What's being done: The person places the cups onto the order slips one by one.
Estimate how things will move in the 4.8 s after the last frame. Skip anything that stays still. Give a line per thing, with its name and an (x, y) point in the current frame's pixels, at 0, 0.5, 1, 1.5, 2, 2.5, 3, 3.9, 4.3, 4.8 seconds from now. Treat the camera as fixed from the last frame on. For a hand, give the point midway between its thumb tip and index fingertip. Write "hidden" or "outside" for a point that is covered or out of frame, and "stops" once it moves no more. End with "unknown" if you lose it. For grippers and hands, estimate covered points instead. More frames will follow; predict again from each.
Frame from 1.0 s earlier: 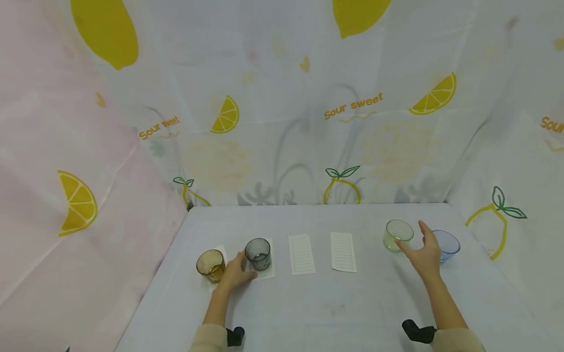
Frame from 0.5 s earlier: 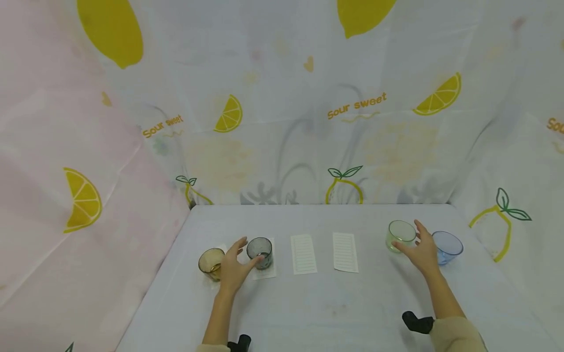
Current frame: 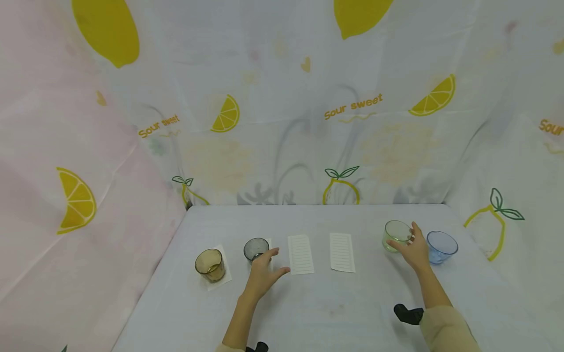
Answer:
green glass cup: (396, 236) (396, 235) (396, 238) (394, 248) (393, 255) (393, 258) (393, 259) (389, 256) (382, 251) (371, 245)
left hand: (279, 260) (288, 266) (283, 258) (284, 259) (286, 257) (290, 262) (292, 263) unknown
right hand: (399, 232) (398, 233) (396, 237) (394, 248) (394, 254) (394, 258) (394, 258) (390, 254) (383, 249) (369, 244)

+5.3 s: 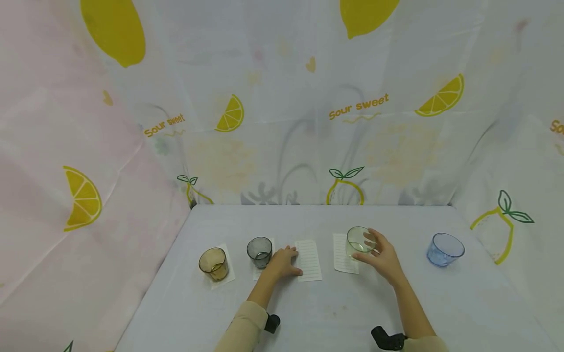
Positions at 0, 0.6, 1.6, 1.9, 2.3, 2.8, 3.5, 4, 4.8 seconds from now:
green glass cup: (360, 242) (341, 242) (316, 251) (311, 252) (306, 254) stops
right hand: (358, 242) (338, 242) (311, 249) (307, 251) (303, 253) (302, 253) (301, 253) (304, 254) (363, 248)

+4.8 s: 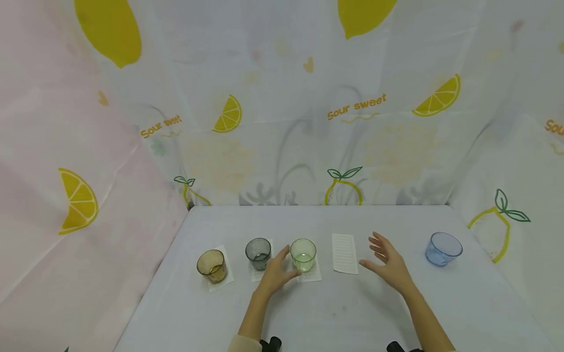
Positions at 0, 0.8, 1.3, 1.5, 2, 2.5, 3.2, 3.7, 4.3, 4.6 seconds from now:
white paper order slip: (345, 253) (345, 253) (345, 253) (345, 253) (345, 253) (346, 254) (351, 262) (354, 265) stops
left hand: (291, 260) (316, 260) (333, 265) (340, 263) (342, 255) (338, 252) (345, 267) (338, 262) (340, 266) (340, 267)
right hand: (362, 248) (420, 234) (448, 230) (453, 233) (449, 240) (450, 241) (448, 245) stops

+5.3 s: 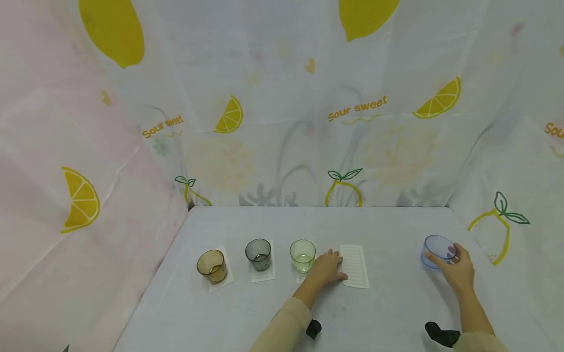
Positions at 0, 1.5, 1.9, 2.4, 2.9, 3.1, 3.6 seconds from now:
blue glass cup: (438, 251) (387, 253) (374, 253) (363, 254) (356, 258) stops
right hand: (442, 249) (386, 251) (373, 252) (362, 255) (356, 257) stops

